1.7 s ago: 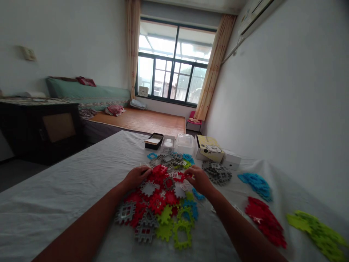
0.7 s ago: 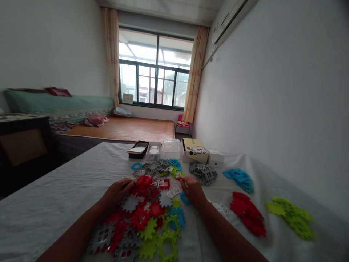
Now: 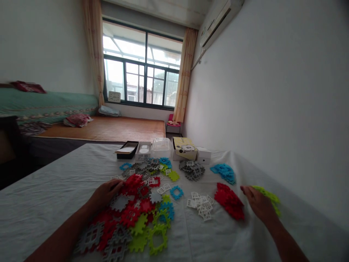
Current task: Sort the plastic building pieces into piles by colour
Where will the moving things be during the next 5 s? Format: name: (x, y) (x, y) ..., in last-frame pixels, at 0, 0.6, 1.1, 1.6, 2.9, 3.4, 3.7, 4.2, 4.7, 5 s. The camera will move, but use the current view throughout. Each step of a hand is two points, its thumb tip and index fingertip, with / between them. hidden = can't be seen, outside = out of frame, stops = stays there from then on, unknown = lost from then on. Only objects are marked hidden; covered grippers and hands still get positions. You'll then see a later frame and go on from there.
red square frame piece: (154, 182) (154, 182) (162, 190) (194, 184) hidden hidden hidden hidden hidden hidden
small blue frame piece: (126, 167) (126, 167) (126, 167) (126, 167) (126, 167) (126, 167) (126, 167) (131, 177) (127, 178) (127, 178)
left hand: (125, 184)/(126, 185) (123, 183)/(123, 191) (124, 183)/(124, 190) (124, 183)/(126, 187) (124, 179)/(129, 178) (125, 180)/(130, 181) (125, 179)/(131, 180) (116, 174)/(123, 182) (119, 176)/(129, 181) (119, 175)/(128, 181)
right hand: (243, 188)/(238, 189) (159, 187)/(156, 179) (165, 186)/(160, 185) (196, 180)/(194, 178) (169, 170)/(167, 168) (157, 164)/(159, 162) (141, 163)/(142, 164) (136, 174)/(133, 172) (99, 253)/(92, 244) (164, 180)/(161, 177)

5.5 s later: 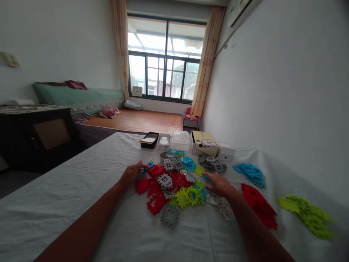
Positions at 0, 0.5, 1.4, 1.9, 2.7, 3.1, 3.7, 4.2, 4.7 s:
blue square frame piece: (201, 186) (203, 187) (199, 173) (258, 170) hidden hidden hidden hidden hidden
blue square frame piece: hidden hidden (186, 171) (186, 171) (185, 176) (230, 160) hidden hidden hidden
large lime green frame piece: (195, 195) (195, 195) (195, 195) (195, 195) (195, 195) (195, 195) (195, 195) (185, 194) (173, 211)
right hand: (209, 185)/(202, 174) (206, 186)/(198, 180) (200, 171)/(198, 174) (258, 165)/(260, 163) (187, 184)/(185, 181) (234, 161)/(235, 157) (195, 183)/(191, 176) (189, 199)/(190, 187) (188, 205)/(183, 184)

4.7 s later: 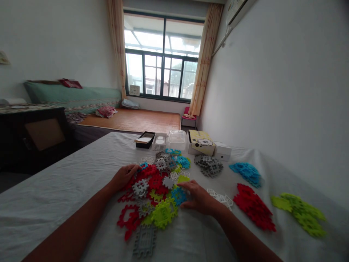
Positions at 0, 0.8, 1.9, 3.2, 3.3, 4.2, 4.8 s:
blue toothed piece: (178, 195) (248, 167) hidden hidden hidden hidden hidden
blue ring gear piece: (183, 162) (183, 162) (167, 182) hidden hidden hidden hidden
blue lattice piece: hidden hidden (175, 172) (175, 172) (175, 172) (176, 174) (186, 169)
right hand: (182, 207)/(177, 186) (251, 160)/(249, 161) (172, 188)/(170, 179) (183, 192)/(177, 185) (184, 185)/(177, 183) (182, 182)/(178, 173) (191, 171)/(189, 169)

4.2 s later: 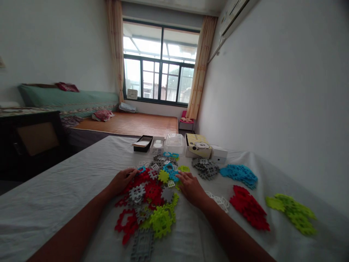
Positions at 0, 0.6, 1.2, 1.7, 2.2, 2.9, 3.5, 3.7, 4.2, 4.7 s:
blue lattice piece: (174, 176) (184, 171) (231, 162) hidden hidden hidden hidden hidden hidden hidden
white window piece: hidden (177, 174) (177, 174) (177, 174) (178, 175) (205, 202) hidden hidden hidden hidden
lime green square piece: hidden (181, 188) (181, 188) (181, 188) (181, 188) (181, 188) (179, 183) (189, 180) (281, 197) hidden
right hand: (180, 185)/(176, 176) (189, 174)/(187, 172) (233, 170)/(228, 165) (230, 173)/(228, 167) (189, 183)/(180, 179) (204, 180)/(200, 182) (185, 191)/(184, 191) (194, 177)/(191, 176) (286, 194)/(283, 195) (185, 176)/(183, 169)

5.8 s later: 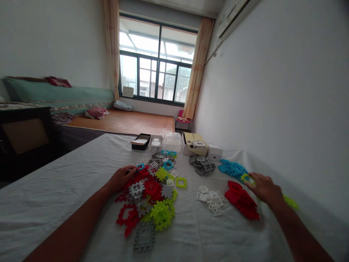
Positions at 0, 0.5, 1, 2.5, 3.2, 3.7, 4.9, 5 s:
lime green square frame piece: (181, 183) (181, 183) (206, 179) hidden hidden hidden hidden hidden
small lime green gear: (161, 174) (161, 174) (161, 174) (160, 174) (260, 186) hidden hidden hidden
large lime green frame piece: (162, 215) (162, 215) (162, 215) (162, 215) (162, 215) (174, 198) hidden hidden
right hand: (245, 182)/(247, 176) (188, 190)/(183, 181) (209, 180)/(205, 174) (162, 177)/(160, 172) (252, 181)/(251, 175) (168, 209)/(166, 188) (174, 208)/(168, 200) (178, 203)/(172, 202)

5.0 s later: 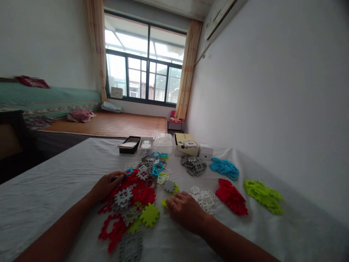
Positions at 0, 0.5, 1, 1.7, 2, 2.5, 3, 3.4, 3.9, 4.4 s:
lime green toothed piece: (165, 203) (258, 185) hidden hidden hidden hidden hidden hidden hidden hidden
small lime green plastic piece: (175, 188) (175, 188) (175, 188) (246, 177) hidden hidden hidden hidden hidden hidden
solid grey gear: (169, 186) (169, 186) (168, 187) (160, 191) stops
white window piece: hidden hidden hidden (168, 171) (168, 171) (168, 172) (168, 173) (180, 172) hidden hidden
white window piece: hidden hidden hidden hidden hidden hidden hidden (169, 174) (166, 174) (179, 181)
right hand: (168, 208)/(163, 208) (264, 180)/(262, 179) (170, 195)/(169, 181) (244, 178)/(243, 172) (231, 180)/(228, 175) (180, 189)/(181, 180) (170, 176)/(166, 172) (180, 175)/(176, 169) (170, 179)/(164, 177) (181, 182)/(176, 180)

